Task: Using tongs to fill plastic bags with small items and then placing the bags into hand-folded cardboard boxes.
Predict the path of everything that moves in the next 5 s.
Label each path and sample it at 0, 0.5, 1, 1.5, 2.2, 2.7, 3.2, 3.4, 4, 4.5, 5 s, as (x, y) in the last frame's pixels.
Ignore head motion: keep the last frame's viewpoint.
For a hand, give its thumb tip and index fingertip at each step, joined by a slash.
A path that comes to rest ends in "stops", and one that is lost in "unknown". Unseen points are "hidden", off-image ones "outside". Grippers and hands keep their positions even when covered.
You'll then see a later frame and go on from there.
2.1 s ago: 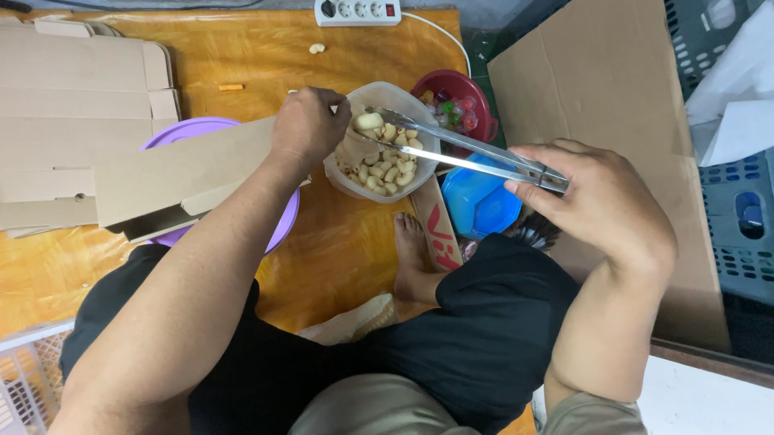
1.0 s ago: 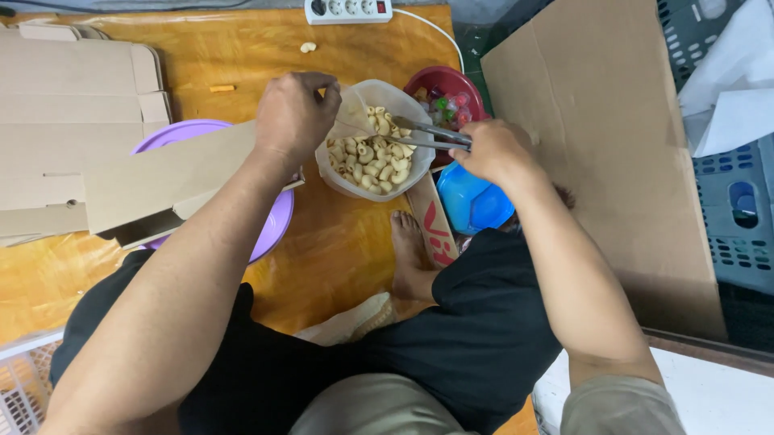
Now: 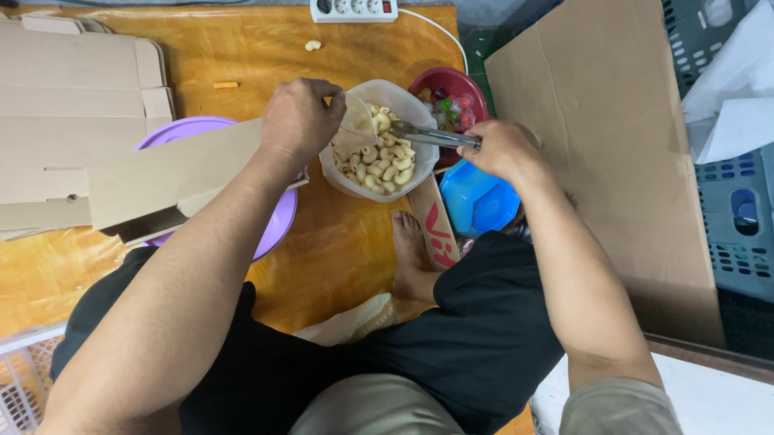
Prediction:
metal tongs: (440, 138) (436, 132) (444, 126) (464, 141) (473, 124) (426, 136) (427, 134) (432, 134) (475, 143) (471, 148) (460, 143)
macaroni-shaped snack piece: hidden hidden (381, 113) (358, 116) (365, 105) hidden hidden hidden hidden hidden hidden
macaroni-shaped snack piece: hidden hidden hidden hidden hidden hidden (377, 125) (380, 127) (357, 106) hidden hidden
left hand: (337, 94)/(342, 102) (335, 99)/(337, 95) (335, 100)/(336, 96) (337, 99)/(343, 102) (335, 88)/(345, 82) (335, 92)/(340, 88) (332, 94)/(335, 89) (333, 96)/(337, 91) (336, 95)/(342, 102) (337, 100)/(342, 110) (349, 103)/(352, 104)
right hand: (456, 148)/(465, 137) (457, 150)/(459, 131) (473, 141)/(473, 126) (521, 174)/(513, 146) (506, 153)/(510, 128) (440, 149)/(450, 147) (447, 148)/(456, 144) (455, 146)/(462, 144) (536, 174)/(528, 152) (524, 181)/(517, 155) (503, 177)/(506, 147)

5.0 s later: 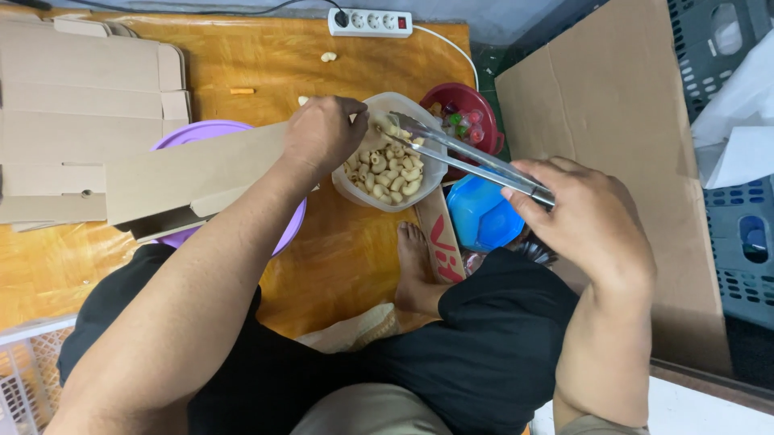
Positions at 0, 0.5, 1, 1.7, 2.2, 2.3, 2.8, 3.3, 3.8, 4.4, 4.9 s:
metal tongs: (469, 157) (475, 152) (471, 142) (429, 134) (480, 118) (490, 117) (455, 142) (470, 136) (466, 144) (458, 151) (432, 151)
small clear plastic bag: (377, 130) (374, 126) (371, 122) (364, 128) (356, 129) (356, 128) (353, 126) (360, 119) (373, 116) (366, 113) (362, 125)
macaroni-shaped snack piece: hidden hidden hidden (392, 122) (388, 86) (382, 75) (356, 115) hidden hidden hidden hidden
left hand: (362, 114)/(364, 115) (357, 107)/(362, 108) (354, 89)/(362, 94) (346, 101)/(354, 107) (341, 98)/(347, 108) (339, 99)/(347, 111) (342, 97)/(353, 107) (348, 90)/(354, 94) (358, 97)/(360, 94) (345, 86)/(359, 87) (349, 95)/(357, 98)
right hand: (511, 192)/(515, 163) (517, 191)/(522, 161) (501, 167)/(509, 149) (451, 147)/(457, 140) (525, 152)/(528, 130) (539, 157)/(542, 131) (511, 185)/(506, 147) (522, 179)/(522, 140) (512, 183)/(514, 144) (483, 171)/(486, 151) (450, 162)/(452, 150)

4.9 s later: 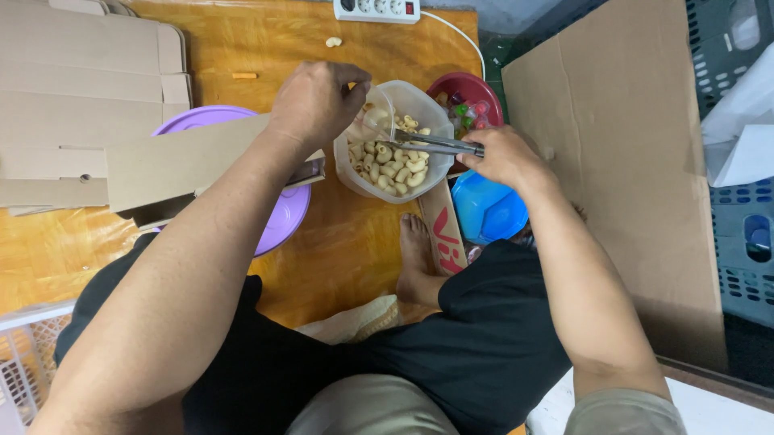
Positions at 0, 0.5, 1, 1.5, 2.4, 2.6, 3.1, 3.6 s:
metal tongs: (440, 144) (493, 113) (467, 137) (491, 121) (561, 114) (552, 142) (501, 297) (485, 266)
small clear plastic bag: (371, 116) (359, 113) (360, 111) (362, 105) (363, 83) (351, 88) (339, 108) (366, 139)
macaroni-shaped snack piece: hidden (404, 69) (367, 100) (369, 93) hidden hidden hidden hidden
left hand: (359, 84)/(368, 88) (345, 78)/(351, 82) (353, 77)/(359, 83) (347, 71)/(353, 78) (342, 53)/(349, 54) (334, 53)/(339, 56) (326, 75)/(323, 75) (349, 107)/(354, 107)
right hand: (459, 155)/(460, 143) (549, 152)/(545, 130) (519, 174)/(515, 147) (540, 167)/(542, 137) (589, 156)/(595, 143) (575, 201)/(581, 196) (506, 313)/(482, 314) (477, 260)/(467, 260)

